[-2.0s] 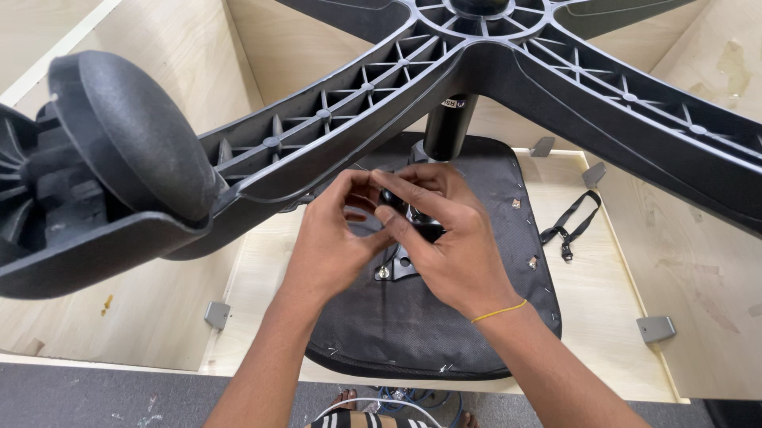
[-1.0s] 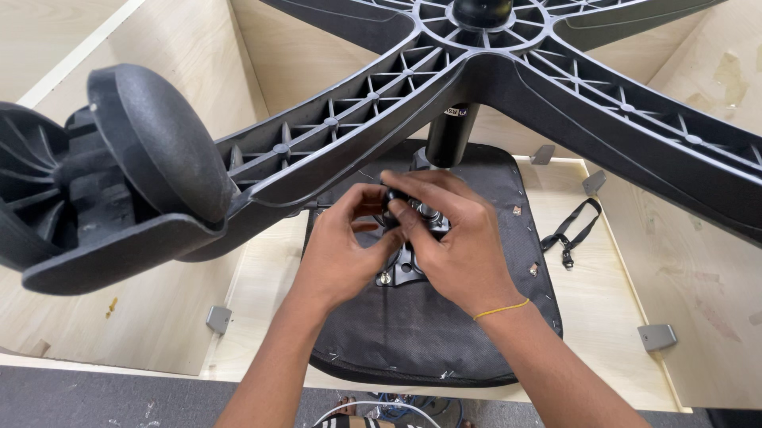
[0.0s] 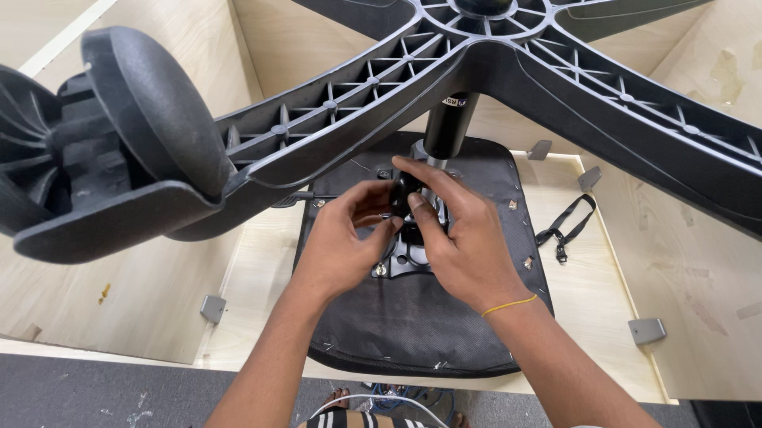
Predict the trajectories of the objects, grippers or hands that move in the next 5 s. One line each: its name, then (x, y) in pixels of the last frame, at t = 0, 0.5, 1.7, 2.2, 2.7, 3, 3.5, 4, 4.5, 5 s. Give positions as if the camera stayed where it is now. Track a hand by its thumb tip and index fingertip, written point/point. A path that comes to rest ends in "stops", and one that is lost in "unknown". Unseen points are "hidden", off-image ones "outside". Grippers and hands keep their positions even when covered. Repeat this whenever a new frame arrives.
black-handled screwdriver: (402, 195) (401, 197) (400, 194) (393, 196) (395, 193) (398, 194) (392, 194) (382, 219) (416, 209) (433, 256)
left hand: (404, 222)/(398, 189) (408, 227)/(390, 197) (394, 224)/(393, 193) (404, 226)/(400, 196) (410, 221)/(402, 193) (410, 228)/(396, 203) (401, 228)/(394, 205) (396, 252)/(399, 227) (404, 253)/(399, 245) (388, 280)/(384, 264)
right hand: (413, 204)/(399, 164) (405, 207)/(394, 167) (404, 199)/(392, 151) (399, 205)/(384, 160) (402, 198)/(395, 151) (393, 211)/(390, 170) (399, 204)/(393, 158) (422, 199)/(400, 170) (401, 228)/(409, 185) (425, 267)/(438, 250)

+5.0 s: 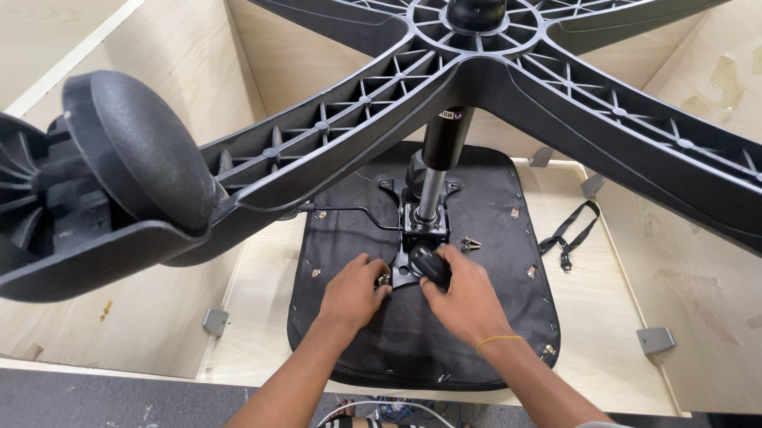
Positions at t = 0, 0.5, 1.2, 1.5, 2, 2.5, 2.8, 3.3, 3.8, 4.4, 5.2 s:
black-handled screwdriver: (430, 265) (436, 285) (436, 291) (434, 301) (434, 303) (441, 309) (455, 297) (478, 258) (499, 244) (527, 228) (526, 232)
silver screw: (383, 278) (386, 278) (408, 298) (405, 301) (411, 308) (417, 315) (431, 304) (455, 276) (478, 250) hidden hidden
left hand: (387, 290)/(383, 274) (377, 285)/(376, 274) (417, 302)/(417, 293) (404, 307)/(405, 294) (410, 314)/(412, 303) (415, 316)/(417, 308) (426, 310)/(429, 302) (438, 278)/(440, 259) (426, 286)/(424, 274) (441, 303)/(451, 281) (450, 295)/(472, 268)
right hand: (422, 276)/(434, 259) (431, 299)/(444, 281) (417, 297)/(430, 293) (411, 311)/(429, 308) (416, 314)/(424, 309) (421, 321)/(429, 312) (434, 307)/(438, 298) (466, 264)/(476, 261) (479, 249)/(489, 245) (520, 214)/(549, 197) (500, 221)/(559, 210)

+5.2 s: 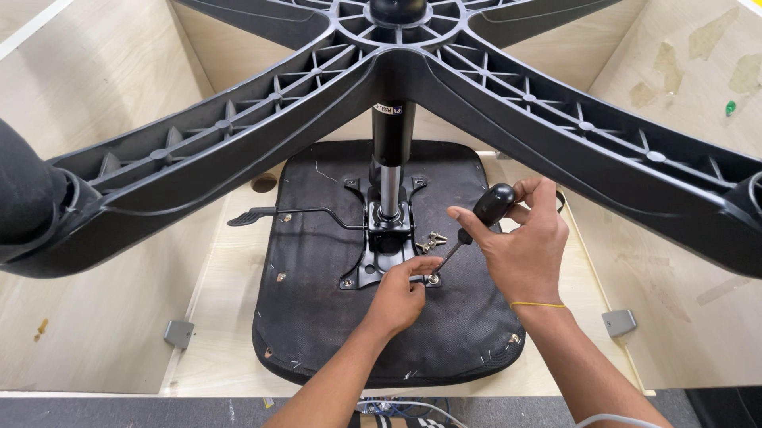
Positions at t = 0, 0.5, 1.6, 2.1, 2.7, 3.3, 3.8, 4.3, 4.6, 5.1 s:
black-handled screwdriver: (479, 220) (472, 221) (474, 205) (466, 211) stops
left hand: (419, 288)/(439, 260) (427, 285)/(441, 262) (479, 228)/(474, 188) (476, 231)/(472, 194) (473, 246)/(457, 216) (470, 235)/(470, 191) (466, 235)/(470, 187) (469, 226)/(471, 188) (473, 235)/(465, 181) (472, 241)/(467, 195)
right hand: (453, 210)/(510, 196) (442, 215)/(498, 191) (480, 199)/(489, 169) (477, 204)/(474, 176) (462, 218)/(474, 180) (473, 206)/(479, 168) (470, 202)/(479, 166) (479, 195)/(476, 173) (467, 210)/(483, 174) (472, 207)/(474, 175)

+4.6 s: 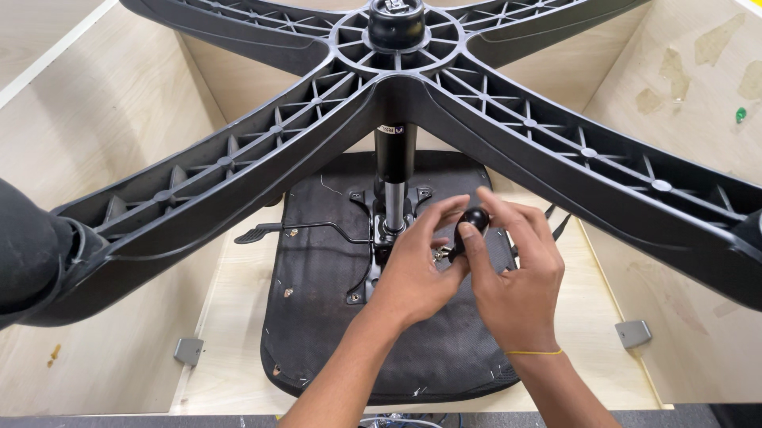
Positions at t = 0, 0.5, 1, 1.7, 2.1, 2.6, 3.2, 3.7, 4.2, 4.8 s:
left hand: (475, 253)/(465, 198) (473, 258)/(467, 212) (476, 248)/(475, 208) (471, 251)/(466, 208) (474, 246)/(461, 214) (468, 247)/(465, 211) (471, 260)/(460, 222) (471, 254)/(461, 217) (485, 263)/(452, 232) (471, 254)/(466, 208)
right hand: (467, 229)/(482, 193) (472, 227)/(473, 195) (479, 229)/(482, 196) (459, 238)/(470, 208) (466, 233)/(475, 202) (469, 234)/(479, 202) (456, 244)/(471, 215) (456, 240)/(469, 208) (462, 238)/(474, 211) (466, 235)/(466, 206)

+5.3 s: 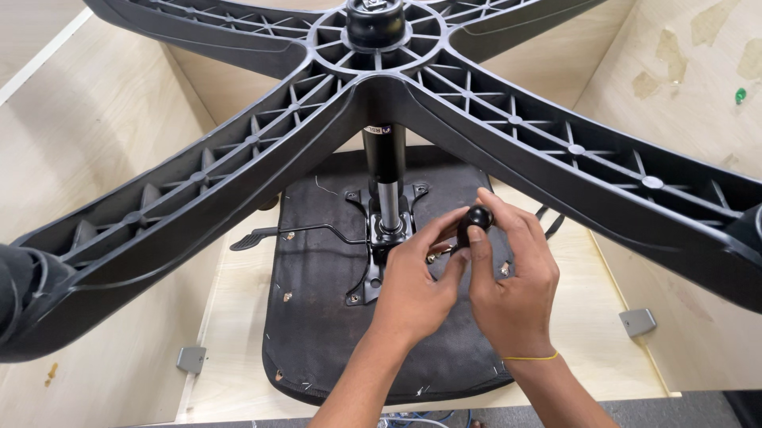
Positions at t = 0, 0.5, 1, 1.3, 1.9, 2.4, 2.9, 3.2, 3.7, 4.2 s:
black-handled screwdriver: (472, 226) (467, 227) (463, 232) (462, 237) (467, 237) (463, 239) (467, 237) (471, 241) (470, 244) (463, 243)
left hand: (469, 251)/(469, 207) (473, 250)/(456, 221) (479, 252)/(452, 221) (467, 260)/(466, 207) (477, 259)/(466, 219) (472, 259)/(456, 223) (471, 262)/(462, 226) (472, 270)/(469, 210) (474, 269)/(472, 224) (471, 264)/(465, 221)
right hand: (474, 229)/(483, 193) (472, 229)/(474, 199) (458, 244)/(465, 211) (464, 243)/(465, 209) (475, 239)/(473, 210) (469, 245)/(468, 216) (462, 244)/(469, 210) (474, 244)/(487, 208) (479, 250)/(478, 222) (474, 252)/(470, 223)

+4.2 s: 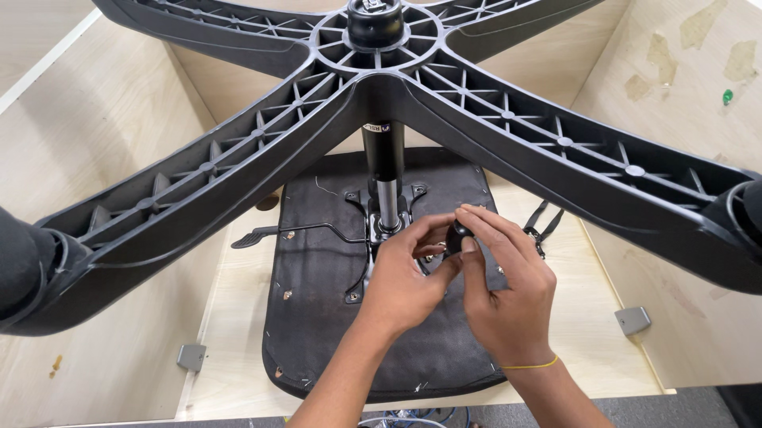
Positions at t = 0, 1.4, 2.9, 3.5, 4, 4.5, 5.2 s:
black-handled screwdriver: (457, 237) (457, 236) (457, 241) (460, 238) (464, 237) (460, 237) (442, 237)
left hand: (465, 258)/(459, 217) (468, 254)/(459, 215) (470, 262)/(449, 232) (468, 260)/(448, 215) (468, 257)/(460, 218) (464, 258)/(457, 215) (457, 255)/(451, 208)
right hand: (467, 245)/(463, 217) (466, 240)/(463, 210) (449, 243)/(459, 217) (461, 235)/(465, 208) (458, 239)/(470, 211) (457, 239)/(465, 208) (450, 241)/(442, 210)

